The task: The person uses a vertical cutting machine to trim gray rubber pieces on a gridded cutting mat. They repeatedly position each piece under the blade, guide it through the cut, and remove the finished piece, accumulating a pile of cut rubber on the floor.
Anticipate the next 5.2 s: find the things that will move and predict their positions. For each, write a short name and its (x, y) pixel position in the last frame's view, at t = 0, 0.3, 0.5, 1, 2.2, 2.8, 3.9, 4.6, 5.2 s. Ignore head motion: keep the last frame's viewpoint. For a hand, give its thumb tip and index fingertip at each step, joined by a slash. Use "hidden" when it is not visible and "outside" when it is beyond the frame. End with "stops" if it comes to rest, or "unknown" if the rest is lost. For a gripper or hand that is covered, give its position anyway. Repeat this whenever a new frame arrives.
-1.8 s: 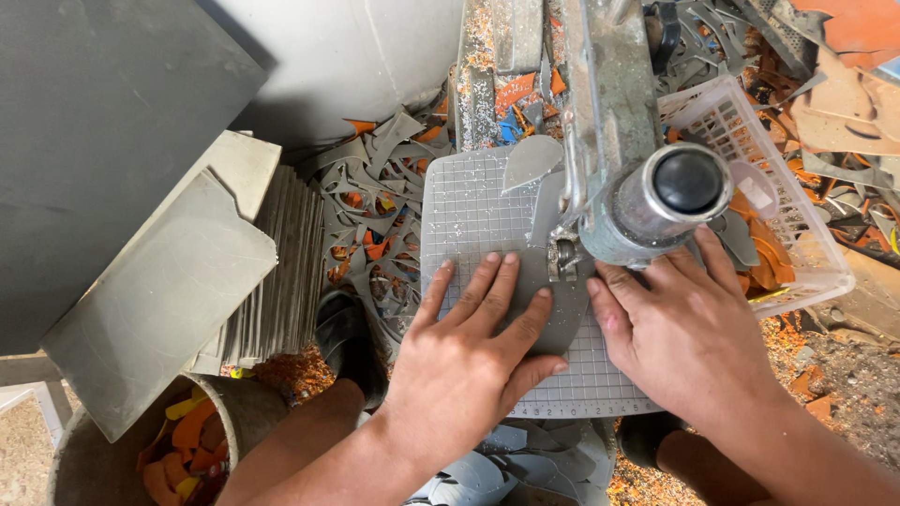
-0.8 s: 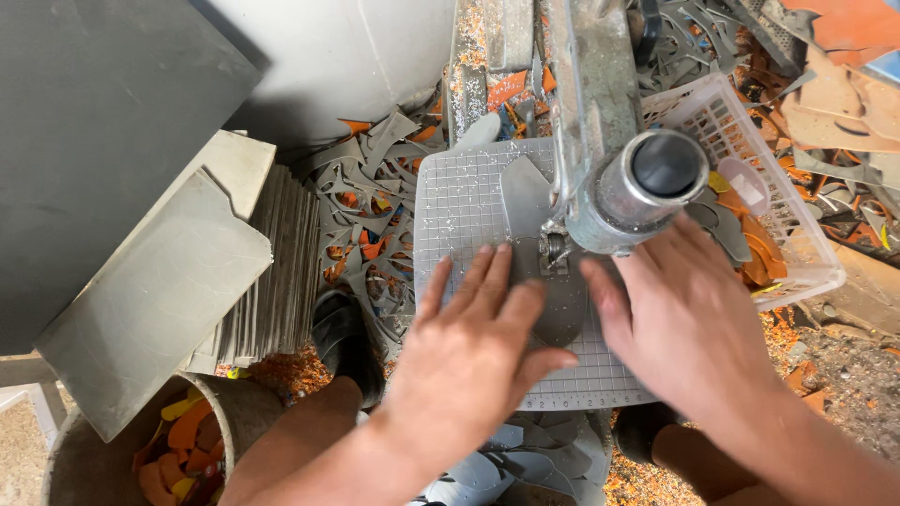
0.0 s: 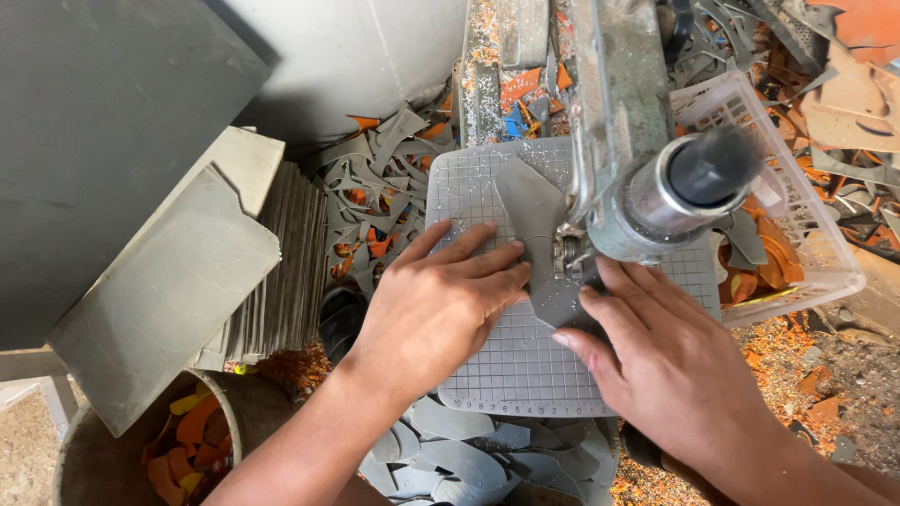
gray curved rubber piece: (544, 246) (538, 242) (538, 241) (536, 242) (536, 232) (535, 229) (723, 190) hidden hidden
left hand: (519, 301)/(520, 268) (486, 294)/(524, 271) (492, 289)/(525, 270) (512, 287)/(521, 270) (520, 278)/(509, 246) (521, 270)/(510, 233) (469, 259)/(499, 230) (339, 250)/(327, 218) (360, 258)/(343, 242)
right hand: (569, 340)/(593, 296) (575, 335)/(594, 289) (576, 330)/(595, 288) (592, 317)/(597, 284) (611, 280)/(594, 276) (605, 276)/(596, 266) (693, 199)/(727, 165) (544, 378)/(539, 364) (575, 435)/(566, 414)

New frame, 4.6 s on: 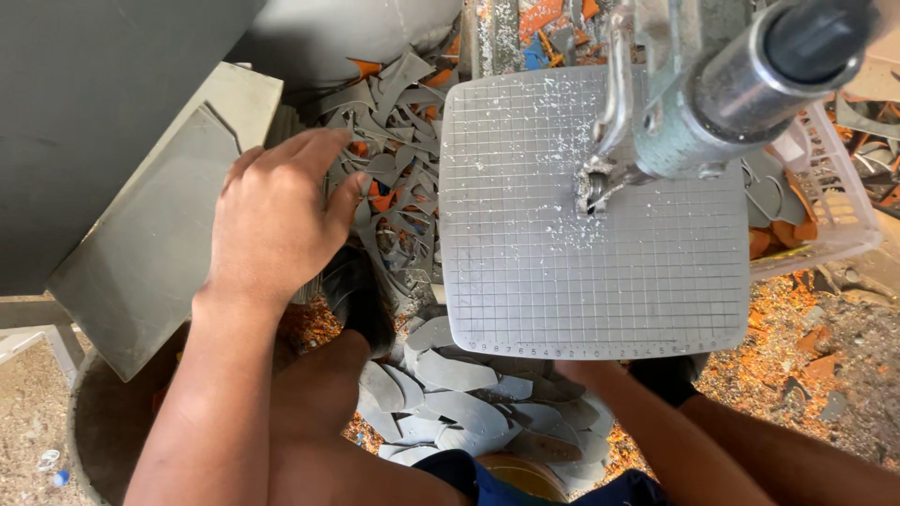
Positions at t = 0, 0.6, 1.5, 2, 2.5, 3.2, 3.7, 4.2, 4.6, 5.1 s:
gray curved rubber piece: hidden hidden (607, 295) (671, 230) (615, 250) (625, 241) (644, 252) (624, 237) stops
left hand: (355, 179)/(341, 143) (378, 187)/(359, 170) (515, 326)/(538, 248) (526, 309)/(525, 268) (582, 343)/(547, 272) (560, 288)/(553, 239) (563, 301)/(564, 250) (572, 290)/(560, 247) (582, 297)/(569, 253) (579, 295)/(561, 257)
right hand: (552, 335)/(547, 321) (587, 385)/(577, 366) (673, 346)/(671, 285) (609, 365)/(603, 318) (655, 292)/(650, 204) (651, 291)/(669, 203) (666, 300)/(695, 204) (677, 269)/(669, 206) (684, 256)/(668, 208) (692, 253)/(669, 210)

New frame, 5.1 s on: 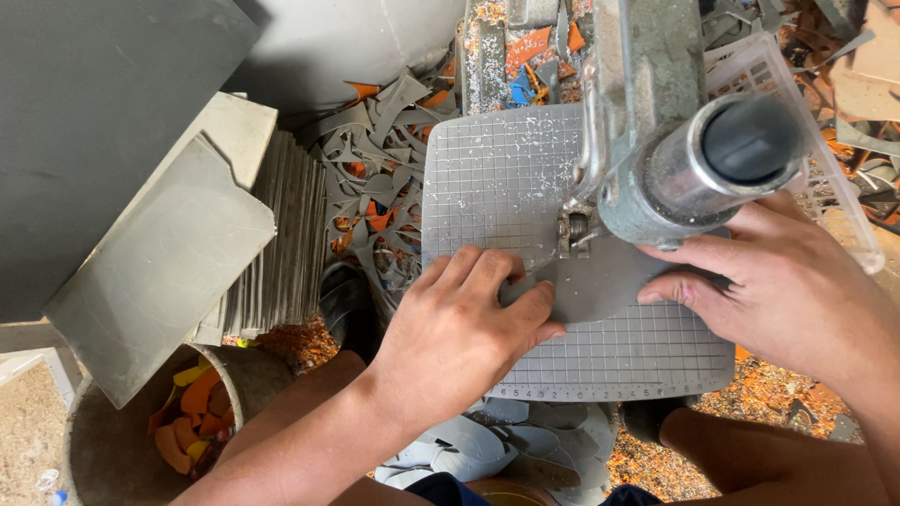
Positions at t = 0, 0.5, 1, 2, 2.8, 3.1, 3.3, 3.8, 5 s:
gray curved rubber piece: (596, 280) (588, 281) (589, 274) (574, 258) (581, 264) stops
left hand: (556, 342)/(538, 304) (532, 316)/(521, 267) (522, 295)/(503, 245) (512, 244)/(483, 191) (554, 320)/(512, 230) (553, 305)/(516, 216) (545, 295)/(519, 207) (534, 273)/(527, 193) (604, 340)/(534, 261)
right hand: (675, 294)/(650, 251) (642, 310)/(643, 254) (622, 315)/(643, 260) (587, 310)/(637, 252) (637, 345)/(627, 298) (623, 346)/(620, 299) (614, 346)/(615, 300) (590, 342)/(604, 299) (628, 297)/(611, 240)

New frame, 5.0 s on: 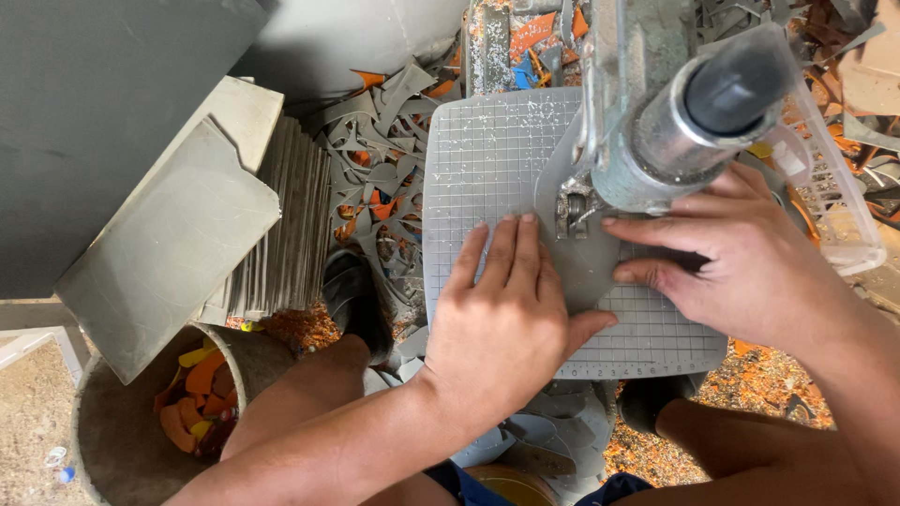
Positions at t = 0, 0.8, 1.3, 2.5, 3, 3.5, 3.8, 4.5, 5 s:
gray curved rubber piece: (579, 250) (577, 239) (576, 236) (568, 221) (560, 208) (560, 200) (560, 194) (558, 184) (552, 141)
left hand: (603, 325)/(533, 245) (575, 304)/(532, 230) (567, 291)/(534, 211) (552, 273)/(543, 190) (549, 262)/(552, 173) (544, 251)/(545, 174) (544, 246)/(542, 163) (546, 235)/(543, 155) (495, 175)/(548, 133)
right hand: (628, 283)/(612, 226) (614, 278)/(610, 222) (608, 271)/(617, 223) (590, 262)/(611, 218) (616, 256)/(613, 222) (607, 242)/(617, 221) (606, 241)/(619, 223) (603, 233)/(622, 230) (643, 193)/(663, 173)

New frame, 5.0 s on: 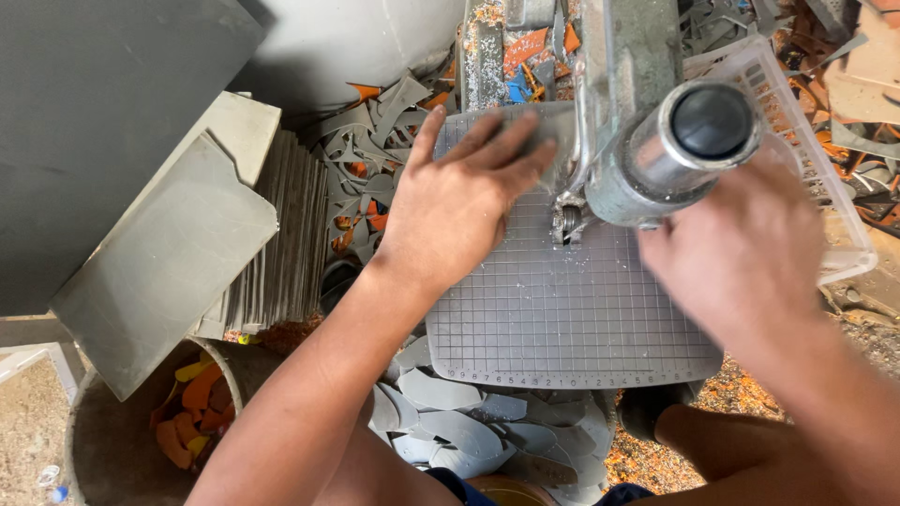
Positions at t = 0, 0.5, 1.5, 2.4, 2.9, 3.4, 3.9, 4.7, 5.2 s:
gray curved rubber piece: hidden hidden hidden (734, 412) (608, 287) (596, 274) (590, 273) (584, 262) (579, 255)
left hand: (495, 181)/(548, 140) (506, 199)/(552, 159) (409, 240)/(411, 210) (418, 283)/(410, 261) (563, 387)/(548, 309) (539, 336)/(541, 290) (532, 323)/(533, 283) (506, 284)/(496, 242) (502, 260)/(485, 216)
right hand: (642, 200)/(661, 180) (768, 146)/(784, 90) (559, 320)/(555, 311) (711, 428)/(688, 396) (662, 325)/(652, 240) (660, 293)/(635, 243) (646, 296)/(638, 239) (609, 304)/(633, 243) (595, 301)/(641, 239)

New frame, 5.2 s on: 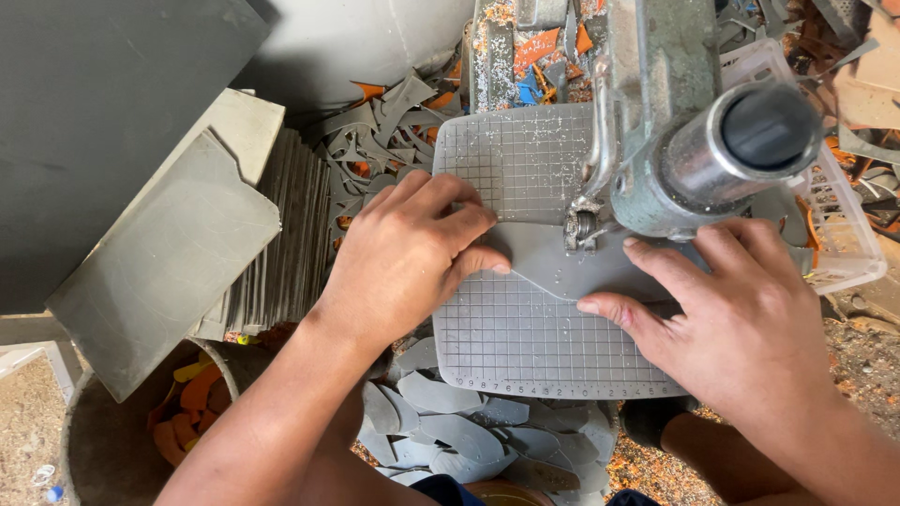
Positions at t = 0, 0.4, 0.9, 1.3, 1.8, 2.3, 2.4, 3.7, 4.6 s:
left hand: (502, 269)/(485, 224) (503, 248)/(478, 200) (547, 356)/(501, 265) (567, 339)/(509, 236) (551, 315)/(514, 208) (545, 287)/(525, 186) (544, 281)/(520, 186) (555, 349)/(536, 256) (549, 323)/(535, 238)
right hand: (596, 310)/(642, 248) (584, 310)/(641, 254) (658, 329)/(643, 271) (634, 334)/(636, 278) (605, 332)/(623, 284) (584, 333)/(611, 285) (592, 337)/(613, 285) (623, 310)/(620, 238) (607, 310)/(618, 235)

